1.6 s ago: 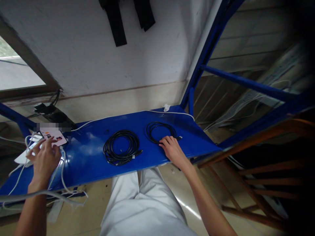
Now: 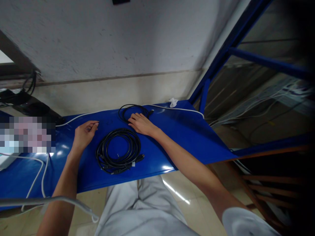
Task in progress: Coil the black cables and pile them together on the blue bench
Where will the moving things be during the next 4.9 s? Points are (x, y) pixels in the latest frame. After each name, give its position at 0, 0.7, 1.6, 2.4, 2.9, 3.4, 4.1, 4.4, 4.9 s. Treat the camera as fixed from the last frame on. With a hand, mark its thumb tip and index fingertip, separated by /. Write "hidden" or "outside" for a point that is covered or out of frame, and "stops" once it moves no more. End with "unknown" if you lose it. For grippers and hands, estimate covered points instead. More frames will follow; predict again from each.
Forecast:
small black twist tie: (98, 123) (130, 112) (138, 103) (139, 116) (136, 117) (137, 117) hidden hidden hidden
left hand: (99, 124)/(99, 123) (133, 110)/(129, 110) (138, 128)/(138, 122) (138, 114)/(137, 111) (137, 112)/(138, 111) (137, 114)/(136, 112) (138, 116)/(136, 113) (138, 118)/(137, 117) (138, 122)/(138, 121)
right hand: (129, 125)/(130, 123) (131, 113)/(129, 112) (139, 105)/(139, 107) (140, 117)/(141, 118) (138, 118)/(139, 118) (139, 118)/(140, 117) (139, 118)/(139, 118) (139, 119)/(139, 119) (140, 122)/(138, 123)

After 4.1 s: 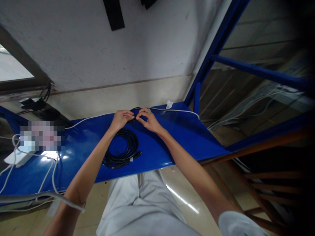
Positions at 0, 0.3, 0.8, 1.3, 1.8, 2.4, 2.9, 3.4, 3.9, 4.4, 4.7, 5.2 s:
small coiled black cable: (133, 115) (134, 116) (133, 118) (132, 118) (133, 119) (132, 118) (126, 114) (126, 113) (124, 113) stops
small black twist tie: hidden hidden hidden hidden hidden hidden hidden (122, 103) (118, 101) (116, 103) (116, 107) (119, 102)
left hand: (135, 117)/(134, 115) (136, 118)/(135, 117) (136, 122)/(137, 121) (136, 121)/(137, 123) (125, 117)/(125, 116) (113, 121)/(113, 120) (124, 107)/(121, 106) (126, 102)/(121, 101) (124, 103)/(121, 98) (124, 103)/(123, 102) (124, 103)/(123, 100) (121, 101)/(121, 99)
right hand: (136, 118)/(136, 118) (137, 119)/(136, 120) (138, 122)/(136, 123) (137, 123)/(137, 122) (139, 116)/(140, 114) (137, 110)/(138, 109) (124, 102)/(125, 105) (124, 104)/(125, 106) (121, 105)/(123, 104) (121, 98)/(123, 103) (124, 103)/(123, 103) (123, 103)/(123, 103)

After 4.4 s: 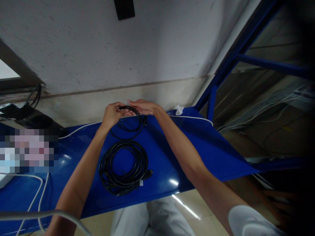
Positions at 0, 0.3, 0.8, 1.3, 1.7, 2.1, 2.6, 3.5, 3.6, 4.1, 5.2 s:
small coiled black cable: (127, 123) (127, 123) (127, 122) (127, 121) (127, 122) (126, 122) (126, 121) (124, 123) (124, 123) (124, 123) (119, 152)
small black twist tie: (120, 109) (119, 114) (122, 108) (123, 107) (122, 106) (121, 106) (123, 104) (122, 105) (122, 105) (121, 106) hidden
left hand: (129, 110)/(128, 108) (129, 110)/(127, 107) (125, 107)/(125, 105) (125, 108)/(121, 105) (123, 108)/(119, 108) (123, 109)/(121, 105) (124, 105)/(124, 104) (124, 104)/(123, 103) (124, 104)/(123, 104) (119, 106)/(121, 106) (141, 161)/(141, 158)
right hand: (126, 104)/(127, 110) (129, 110)/(128, 110) (127, 110)/(128, 110) (125, 105)/(125, 108) (125, 103)/(124, 105) (123, 103)/(123, 103) (122, 102)/(123, 102) (122, 103)/(124, 101) (122, 102)/(125, 101) (122, 106)/(121, 105) (123, 128)/(122, 129)

